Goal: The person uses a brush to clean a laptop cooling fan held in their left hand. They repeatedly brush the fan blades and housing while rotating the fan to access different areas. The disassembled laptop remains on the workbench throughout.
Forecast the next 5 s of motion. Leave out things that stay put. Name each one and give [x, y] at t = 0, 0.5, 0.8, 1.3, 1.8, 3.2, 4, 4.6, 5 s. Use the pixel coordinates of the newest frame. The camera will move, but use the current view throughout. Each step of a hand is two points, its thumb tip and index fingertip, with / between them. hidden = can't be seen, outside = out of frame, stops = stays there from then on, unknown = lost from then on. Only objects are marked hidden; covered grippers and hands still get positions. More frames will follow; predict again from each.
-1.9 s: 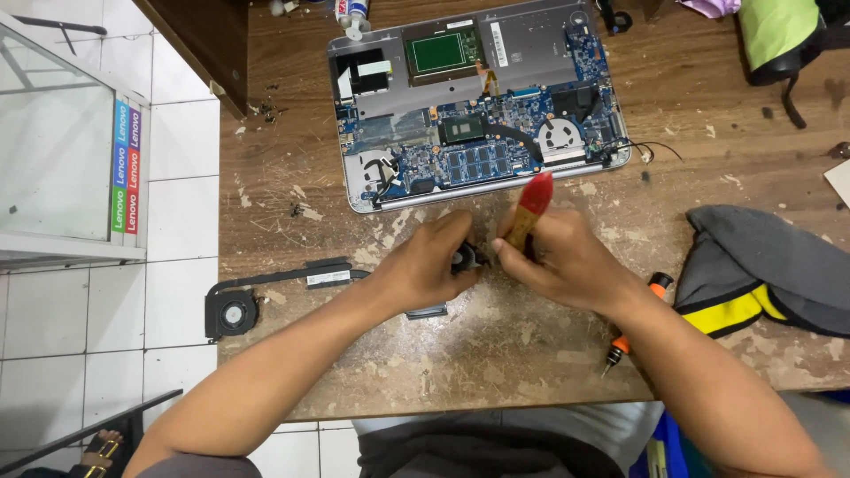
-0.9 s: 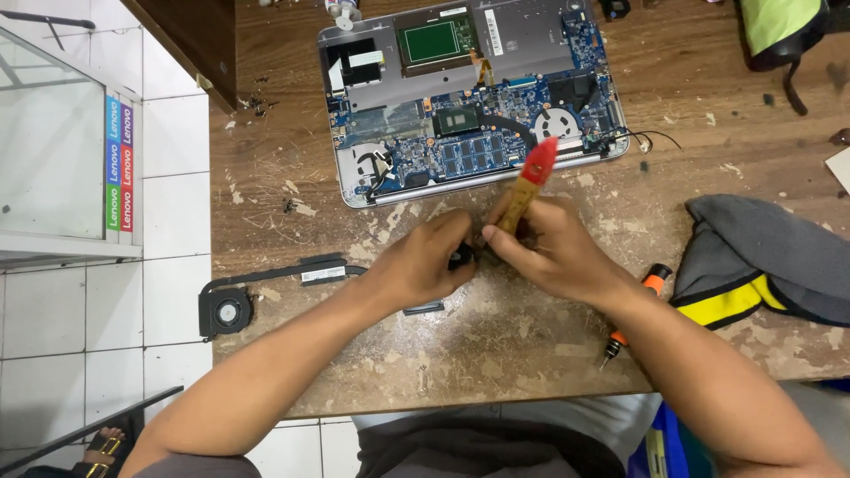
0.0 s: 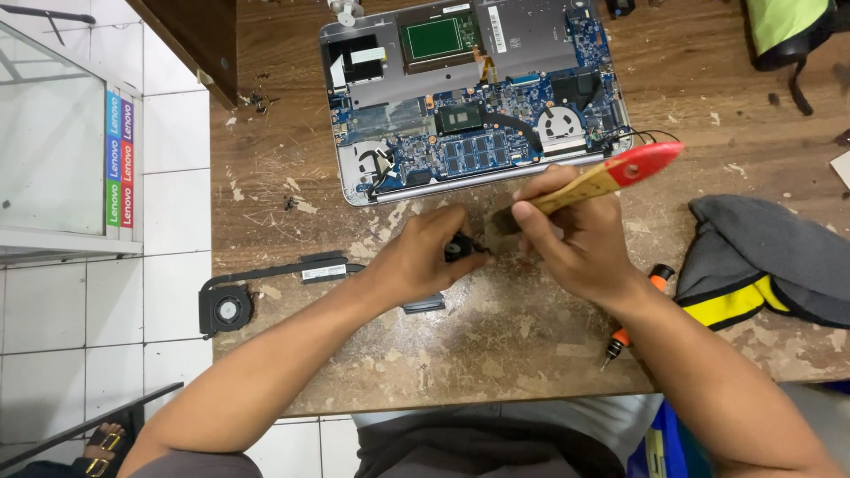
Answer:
wooden brush with red-tipped handle: [582, 189] [535, 204] [522, 209] [545, 203] [597, 183] [530, 226] [571, 224] [577, 221] [561, 194]
left hand: [485, 260]/[467, 242] [483, 273]/[469, 259] [477, 270]/[469, 258] [483, 266]/[469, 245] [485, 256]/[474, 245] [481, 262]/[482, 251] [482, 261]/[475, 254] [484, 259]/[480, 250] [484, 254]/[481, 245]
right hand: [522, 205]/[517, 197] [499, 224]/[493, 226] [491, 237]/[484, 237] [502, 225]/[498, 227] [530, 197]/[529, 195] [504, 239]/[501, 242] [502, 238]/[495, 231] [507, 235]/[497, 229] [515, 212]/[513, 213]

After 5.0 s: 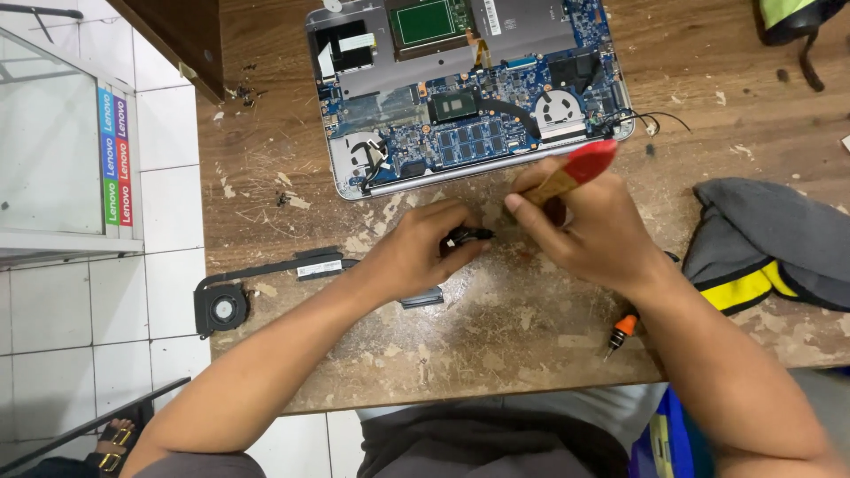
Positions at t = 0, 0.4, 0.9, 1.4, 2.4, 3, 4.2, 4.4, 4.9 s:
wooden brush with red-tipped handle: [560, 182] [589, 195] [572, 203] [572, 194] [588, 196] [553, 199] [574, 187] [593, 196] [523, 233]
small detached laptop cooling fan: [465, 236] [464, 239] [462, 243] [459, 232] [464, 246] [474, 242] [470, 247] [470, 252] [464, 258]
left hand: [483, 245]/[479, 237] [481, 251]/[482, 243] [486, 259]/[484, 250] [484, 247]/[481, 232] [480, 253]/[472, 244] [484, 252]/[476, 245] [484, 255]/[478, 248] [486, 259]/[477, 252] [483, 275]/[460, 262]
right hand: [513, 202]/[512, 203] [509, 223]/[503, 222] [504, 217]/[498, 213] [508, 200]/[508, 194] [509, 217]/[500, 214] [517, 208]/[512, 212] [516, 203]/[514, 202] [514, 218]/[509, 212] [489, 246]/[482, 246]

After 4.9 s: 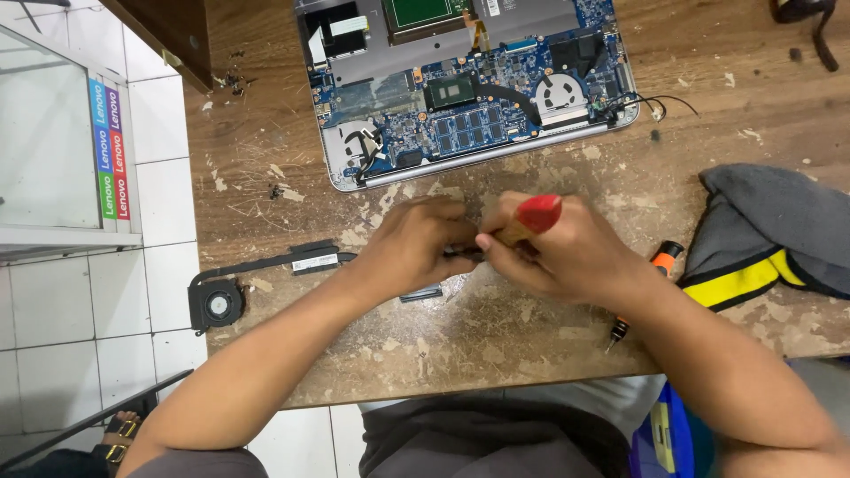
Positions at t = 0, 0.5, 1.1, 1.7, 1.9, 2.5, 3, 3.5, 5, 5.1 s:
wooden brush with red-tipped handle: [523, 224] [561, 225] [544, 207] [568, 220] [528, 216] [577, 201] [573, 224] [528, 224] [588, 165] [595, 181]
small detached laptop cooling fan: [464, 250] [464, 246] [469, 241] [461, 245] [468, 244] [464, 242] [461, 240] [463, 214] [479, 211] [482, 209]
left hand: [483, 267]/[459, 254] [486, 259]/[477, 248] [485, 257]/[477, 245] [481, 259]/[472, 247] [486, 255]/[481, 246] [483, 256]/[464, 249] [483, 252]/[473, 241] [482, 234]/[464, 234] [480, 219]/[466, 233] [482, 218]/[466, 233]
right hand: [489, 238]/[481, 238] [498, 232]/[488, 222] [492, 221]/[481, 214] [489, 240]/[484, 233] [484, 210]/[480, 202] [494, 224]/[486, 213] [494, 237]/[488, 221] [486, 223]/[486, 216] [518, 185]/[514, 185] [516, 189]/[507, 177]

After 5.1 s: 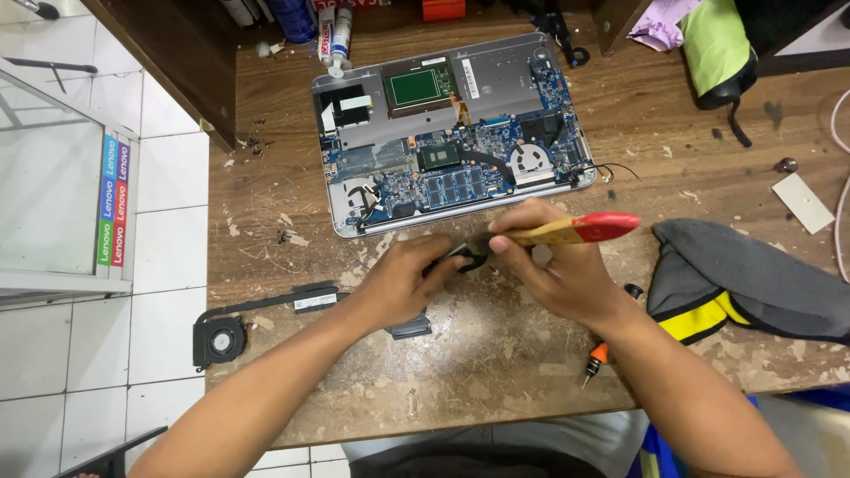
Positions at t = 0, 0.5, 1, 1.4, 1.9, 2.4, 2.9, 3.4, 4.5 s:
wooden brush with red-tipped handle: [558, 232] [538, 228] [533, 225] [537, 235] [528, 219] [564, 204] [546, 214] [560, 207] [554, 206]
small detached laptop cooling fan: [466, 256] [466, 262] [460, 246] [455, 243] [456, 247] [457, 257] [453, 260] [456, 254] [462, 271]
left hand: [467, 264]/[452, 277] [465, 268]/[456, 281] [464, 258]/[451, 276] [463, 254]/[460, 251] [459, 260]/[456, 255] [465, 270]/[455, 270] [468, 272]/[456, 271] [463, 268]/[453, 269] [441, 264]/[459, 270]
right hand: [494, 238]/[486, 228] [494, 242]/[495, 247] [493, 240]/[492, 241] [490, 237]/[485, 231] [491, 235]/[494, 234] [506, 217]/[501, 215] [490, 235]/[488, 235] [503, 221]/[496, 219] [500, 228]/[496, 225]

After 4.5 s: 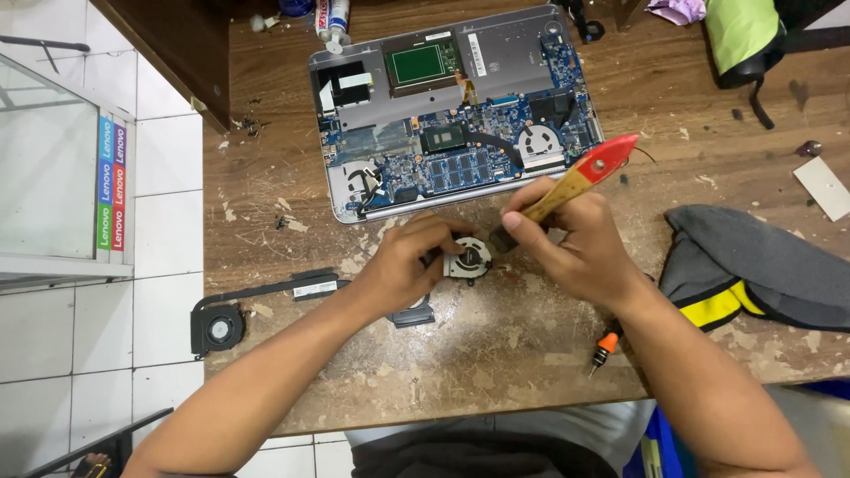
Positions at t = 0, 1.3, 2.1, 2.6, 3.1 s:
wooden brush with red-tipped handle: [564, 190] [509, 226] [517, 219] [537, 204] [535, 214]
small detached laptop cooling fan: [466, 258] [473, 256] [480, 257] [475, 238] [473, 240]
left hand: [444, 250]/[463, 257] [480, 288]/[479, 215] [479, 293]/[472, 197] [477, 273]/[477, 204] [475, 272]/[475, 198]
right hand: [506, 213]/[503, 210] [476, 251]/[470, 244] [479, 238]/[476, 234] [491, 221]/[489, 218] [483, 225]/[478, 215]

